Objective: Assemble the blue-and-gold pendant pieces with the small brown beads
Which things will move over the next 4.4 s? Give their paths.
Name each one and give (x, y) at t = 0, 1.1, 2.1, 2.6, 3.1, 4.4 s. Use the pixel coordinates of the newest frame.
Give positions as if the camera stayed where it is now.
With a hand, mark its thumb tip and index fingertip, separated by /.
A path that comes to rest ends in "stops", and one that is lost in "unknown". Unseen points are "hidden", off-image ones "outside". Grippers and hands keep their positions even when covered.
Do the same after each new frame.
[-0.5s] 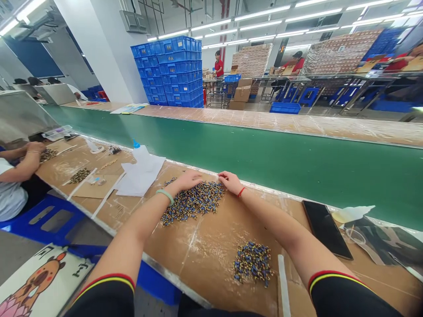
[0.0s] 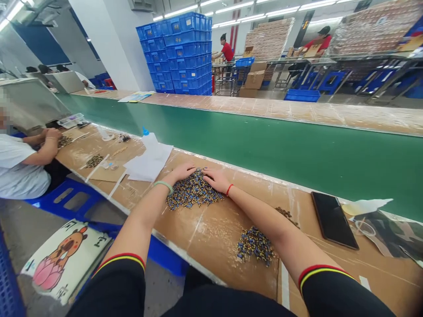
left hand: (195, 168)/(195, 168) (209, 195)/(205, 179) (211, 199)/(208, 184) (203, 183)/(201, 173) (207, 188)/(202, 173) (217, 226)/(217, 225)
right hand: (203, 176)/(200, 173) (206, 188)/(204, 178) (206, 184)/(207, 173) (207, 186)/(205, 177) (305, 204)/(316, 181) outside

